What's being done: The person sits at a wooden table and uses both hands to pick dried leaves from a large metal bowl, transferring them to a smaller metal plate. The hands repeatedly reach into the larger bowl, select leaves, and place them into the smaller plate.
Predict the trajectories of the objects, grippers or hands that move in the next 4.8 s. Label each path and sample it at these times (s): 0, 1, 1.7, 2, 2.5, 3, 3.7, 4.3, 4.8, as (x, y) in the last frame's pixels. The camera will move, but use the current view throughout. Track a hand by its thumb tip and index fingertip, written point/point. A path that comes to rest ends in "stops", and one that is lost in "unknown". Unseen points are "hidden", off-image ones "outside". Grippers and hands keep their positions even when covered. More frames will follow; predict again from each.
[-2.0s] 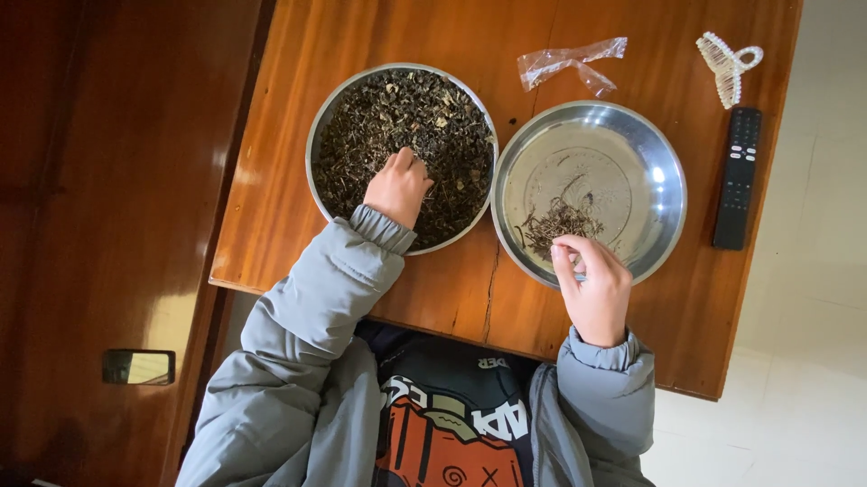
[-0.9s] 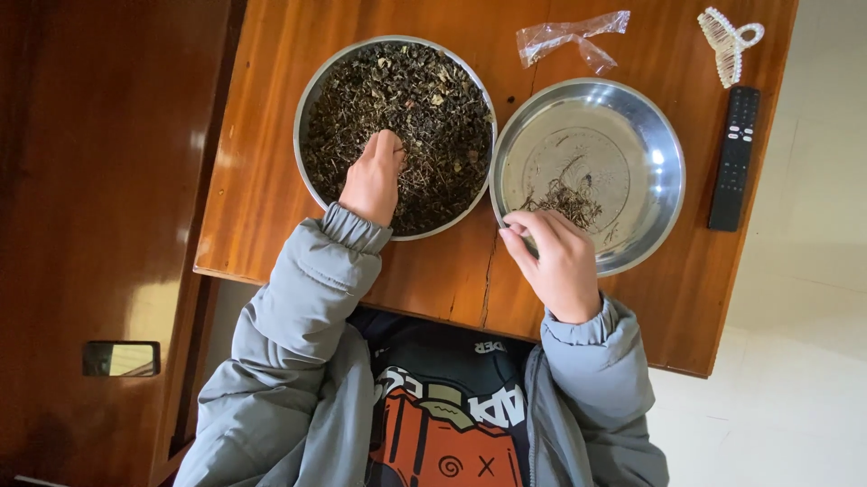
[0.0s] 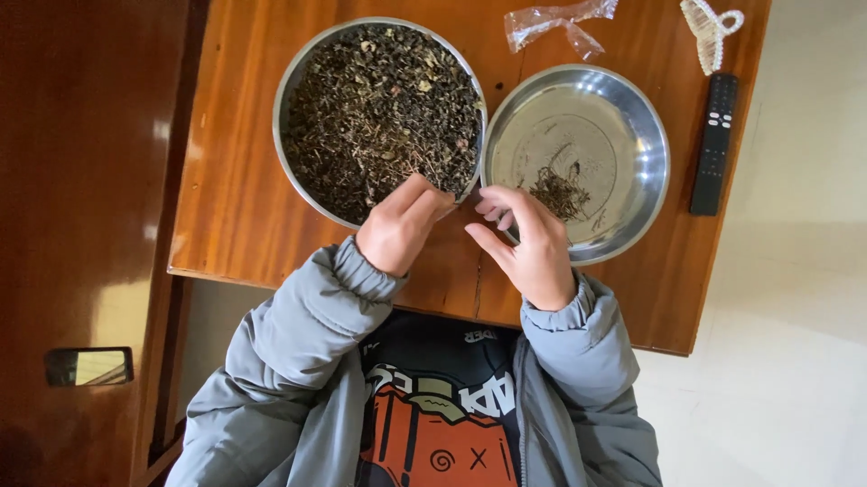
dried leaf stem: (457, 202) (560, 212) hidden hidden hidden hidden hidden hidden hidden
left hand: (450, 204)/(447, 209) (488, 185)/(488, 195) (364, 137)/(368, 122) (372, 137)/(370, 120) (375, 127)/(370, 122) (371, 124)/(371, 120) (374, 128)/(374, 120) (381, 116)/(378, 116) (373, 108)/(373, 104)
right hand: (472, 221)/(485, 192) (566, 210)/(565, 207) (563, 210)/(564, 202) (558, 211)/(559, 205) (556, 211)/(558, 205) (554, 211)/(555, 206) (550, 214)/(551, 205) (550, 219)/(554, 208) (558, 222)/(560, 215)

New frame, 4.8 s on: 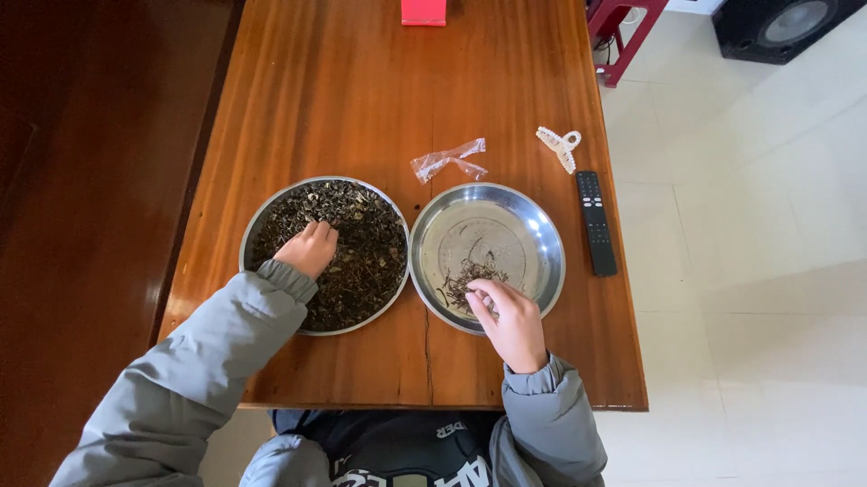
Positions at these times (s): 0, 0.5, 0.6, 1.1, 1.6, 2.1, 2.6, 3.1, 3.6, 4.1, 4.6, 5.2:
left hand: (328, 238)/(328, 235) (333, 247)/(331, 244) (340, 244)/(334, 243) (332, 261)/(318, 263) (336, 295)/(321, 298) (331, 290)/(322, 296) (328, 281)/(328, 287) (320, 279)/(319, 284) (315, 284)/(316, 280) (319, 288)/(319, 281) (325, 279)/(323, 280) (331, 272)/(330, 272)
right hand: (471, 295)/(470, 289) (468, 298)/(468, 290) (466, 298)/(467, 291) (458, 297)/(457, 290) (456, 301)/(454, 293) stops

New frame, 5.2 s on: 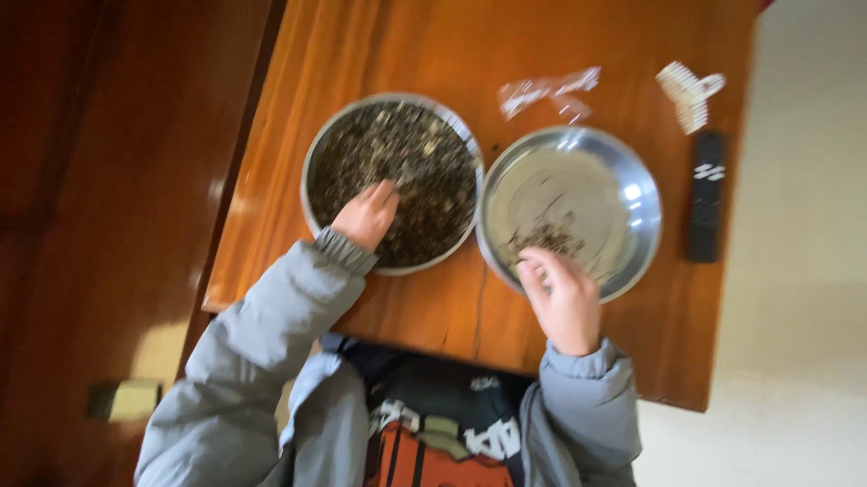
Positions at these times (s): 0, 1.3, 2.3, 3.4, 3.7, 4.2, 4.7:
left hand: (392, 200)/(391, 201) (390, 212)/(400, 202) (537, 260)/(539, 239) (406, 222)/(388, 218) (406, 230)/(402, 216) (393, 221)/(392, 218) (445, 248)/(445, 252)
right hand: (522, 265)/(523, 255) (526, 264)/(526, 254) (565, 257)/(562, 261) (547, 254)/(548, 256) (544, 256)/(544, 256) (543, 255)/(544, 255) (500, 267)/(509, 259)

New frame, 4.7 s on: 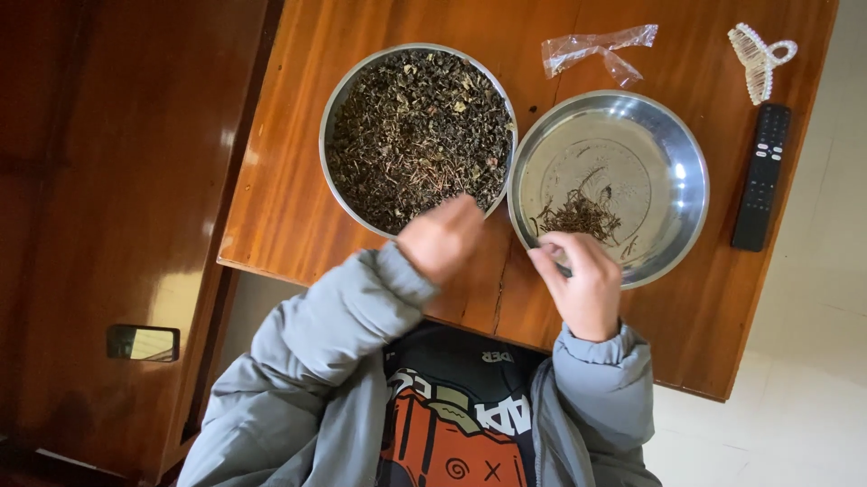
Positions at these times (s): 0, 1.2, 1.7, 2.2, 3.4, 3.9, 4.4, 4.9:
left hand: (475, 222)/(474, 227) (436, 169)/(435, 178) (440, 179)/(439, 175) (441, 184)/(436, 180) (442, 181)/(437, 180) (467, 199)/(467, 200) (525, 237)/(521, 241) (526, 246)/(531, 245)
right hand: (534, 248)/(545, 240) (579, 236)/(584, 235) (582, 235)/(588, 232) (555, 233)/(558, 229) (550, 234)/(554, 229) (549, 234)/(554, 231) (537, 244)/(542, 241) (536, 246)/(538, 243)

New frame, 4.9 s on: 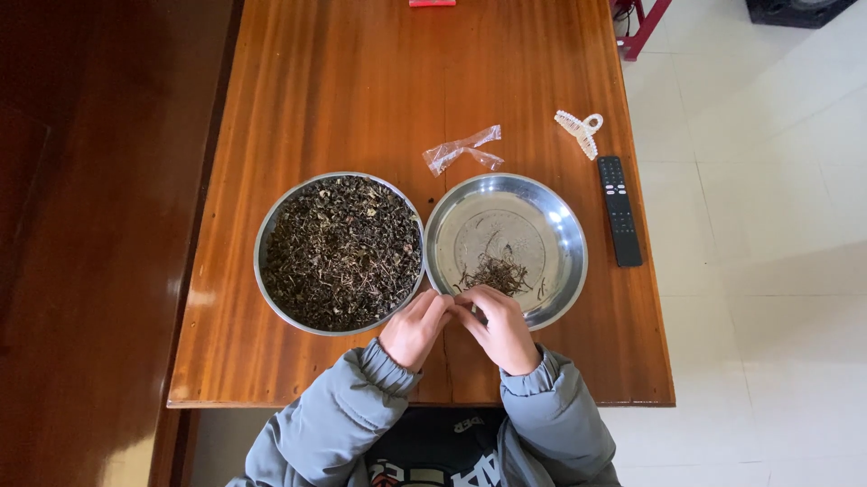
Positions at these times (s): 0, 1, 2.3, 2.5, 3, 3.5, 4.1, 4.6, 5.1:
dried leaf stem: hidden hidden hidden hidden hidden (468, 293) (481, 285) stops
left hand: (451, 311)/(454, 309) (377, 267)/(373, 246) (365, 269)/(360, 265) (362, 266)/(360, 264) (419, 281)/(418, 284) (465, 296)/(467, 294) (481, 287)/(469, 290) (481, 284)/(474, 282) (480, 283)/(482, 281)
right hand: (452, 307)/(454, 305) (488, 293)/(491, 293) (487, 288)/(489, 289) (486, 288)/(488, 288) (480, 293)/(482, 292) (469, 296)/(464, 294) (487, 289)/(482, 283) (493, 282)/(489, 279) (492, 282)/(490, 278)

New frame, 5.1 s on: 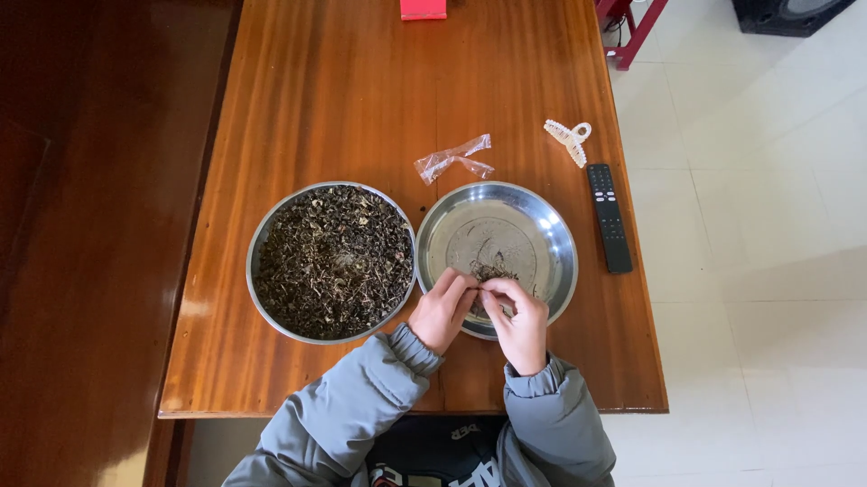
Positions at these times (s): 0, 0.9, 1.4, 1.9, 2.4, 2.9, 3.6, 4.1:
left hand: (475, 290)/(476, 287) (467, 289)/(466, 289) (348, 276)/(348, 273) (347, 277)/(348, 273) (430, 322)/(429, 319) (372, 263)/(366, 263) (350, 279)/(362, 260) (347, 275)/(359, 261)
right hand: (485, 289)/(483, 285) (489, 293)/(487, 295) (489, 290)/(493, 296) (488, 289)/(494, 288) (430, 320)/(429, 309) (479, 298)/(482, 300) (488, 294)/(494, 307) (491, 378)/(494, 386)

